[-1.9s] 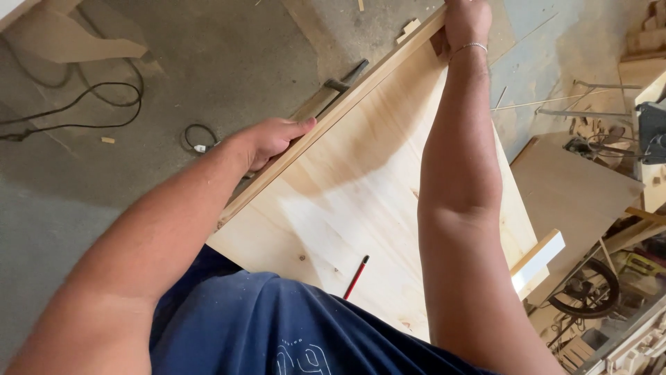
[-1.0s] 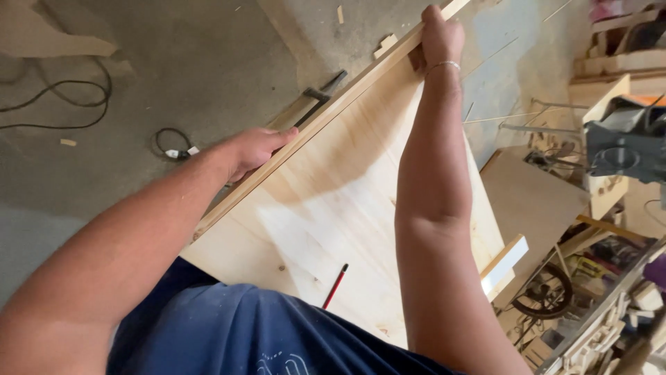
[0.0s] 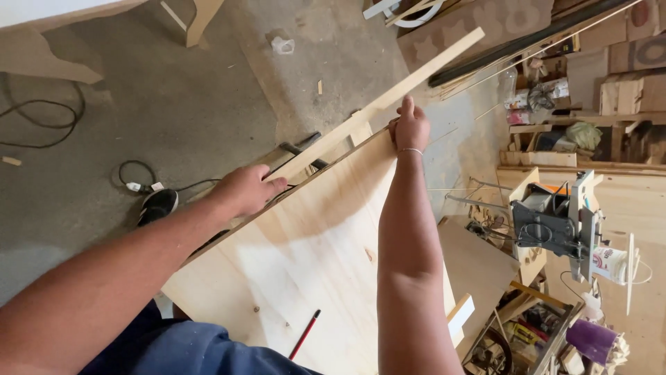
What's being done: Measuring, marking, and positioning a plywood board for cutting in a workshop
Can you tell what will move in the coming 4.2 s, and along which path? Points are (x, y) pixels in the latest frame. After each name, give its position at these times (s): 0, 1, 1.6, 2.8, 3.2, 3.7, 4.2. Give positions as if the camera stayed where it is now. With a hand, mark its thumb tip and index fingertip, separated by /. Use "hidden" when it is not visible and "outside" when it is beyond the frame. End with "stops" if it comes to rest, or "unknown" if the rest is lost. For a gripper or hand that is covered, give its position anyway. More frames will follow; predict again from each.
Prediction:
long narrow pine strip: (302, 161) (229, 188) (256, 196) (248, 221) stops
left hand: (283, 179)/(267, 183) (213, 212)/(203, 196) (235, 249)/(226, 206) (202, 252)/(213, 255) (204, 254)/(212, 258) (204, 253)/(209, 263) (201, 251)/(206, 265)
right hand: (407, 97)/(397, 112) (295, 286)/(324, 271) (274, 235)/(300, 212) (268, 186)/(279, 190) (267, 190)/(278, 191) (268, 181)/(284, 190) (275, 178)/(294, 188)

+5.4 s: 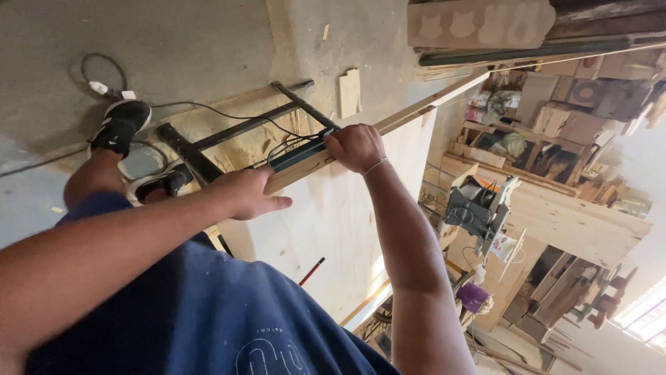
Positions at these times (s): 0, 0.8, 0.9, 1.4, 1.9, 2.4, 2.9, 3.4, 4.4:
long narrow pine strip: (293, 172) (316, 160) (316, 160) (321, 157) (322, 158) (324, 156) (326, 155) (328, 153) (289, 172)
left hand: (292, 201)/(269, 181) (332, 180)/(327, 153) (330, 180)/(326, 153) (327, 178)/(320, 151) (323, 176)/(332, 155) (319, 176)/(327, 153) (319, 177)/(327, 152) (320, 177)/(329, 153) (259, 212)/(241, 197)
right hand: (326, 139)/(340, 151) (332, 139)/(339, 150) (334, 138)/(341, 150) (347, 132)/(359, 143) (350, 129)/(359, 140) (438, 95)/(442, 109) (427, 100)/(424, 108) (430, 94)/(450, 94) (330, 142)/(344, 151)

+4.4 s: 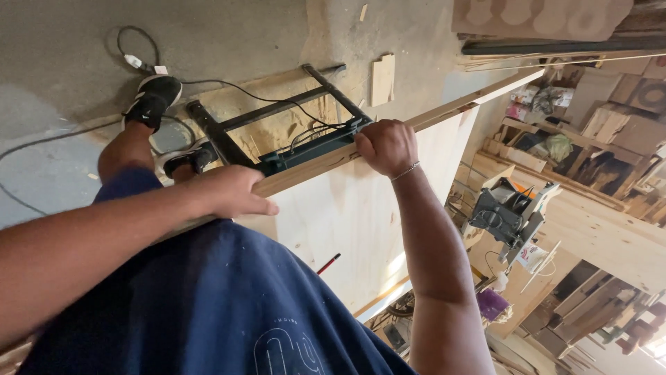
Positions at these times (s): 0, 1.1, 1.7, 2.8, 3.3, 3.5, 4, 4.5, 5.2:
long narrow pine strip: (310, 168) (299, 167) (300, 169) (314, 164) (186, 199) (202, 227) (192, 212) (170, 171) (168, 170)
left hand: (275, 209)/(259, 190) (257, 214)/(230, 206) (260, 212)/(232, 203) (313, 200)/(285, 174) (297, 179)/(280, 156) (309, 205)/(292, 180) (302, 194)/(285, 173) (282, 154)/(267, 136) (282, 153)/(266, 135)
right hand: (356, 139)/(369, 149) (357, 136)/(369, 149) (358, 137)/(367, 150) (353, 191)/(358, 168) outside/(280, 360) outside/(270, 362) (245, 356)/(232, 339) (222, 371)/(215, 355) outside/(206, 369)

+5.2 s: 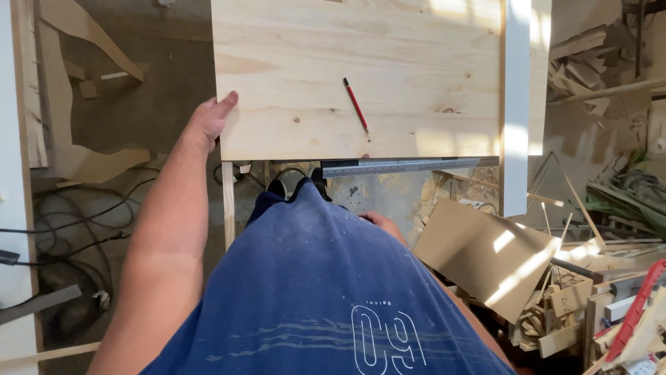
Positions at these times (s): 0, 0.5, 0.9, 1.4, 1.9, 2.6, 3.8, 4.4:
right hand: (355, 219)/(352, 217) (354, 216)/(350, 213) (351, 208)/(347, 205) stops

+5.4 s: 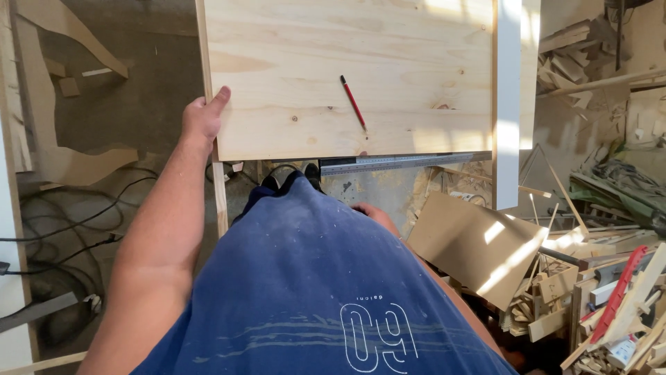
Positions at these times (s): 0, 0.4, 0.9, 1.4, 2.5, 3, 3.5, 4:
long narrow pine strip: (209, 94) (206, 91) (206, 84) (208, 85) (192, 77) (229, 50) (253, 36) (251, 70)
left hand: (229, 89)/(222, 104) (232, 88)/(222, 101) (218, 80)/(218, 98) (217, 82)/(217, 98) (207, 86)/(194, 101) (232, 106)/(212, 98) (258, 109)/(234, 96) (263, 165)/(237, 153)
right hand: (347, 214)/(344, 209) (347, 215)/(345, 209) (344, 214)/(342, 209) (343, 209)/(340, 205) (352, 201)/(351, 196) (377, 198)/(377, 194) (443, 163)/(436, 165) (446, 135)/(439, 141)

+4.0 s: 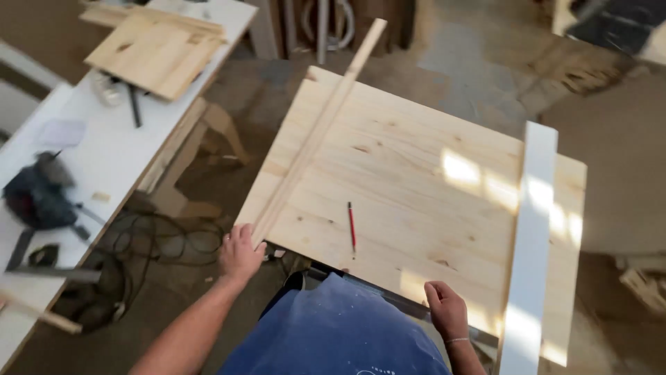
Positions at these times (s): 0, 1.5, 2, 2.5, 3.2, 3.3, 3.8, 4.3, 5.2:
long narrow pine strip: (288, 179) (310, 158) (310, 158) (310, 158) (310, 158) (310, 158) (310, 158) (310, 158) (301, 160)
black and yellow tape measure: hidden hidden (275, 248) (337, 327) (414, 372) outside outside outside (376, 312)
right hand: (428, 288)/(424, 293) (276, 250)/(279, 249) (287, 224)/(267, 222) (340, 322)/(351, 323) (400, 369)/(397, 369) outside outside (360, 368)/outside (385, 292)/(377, 294)

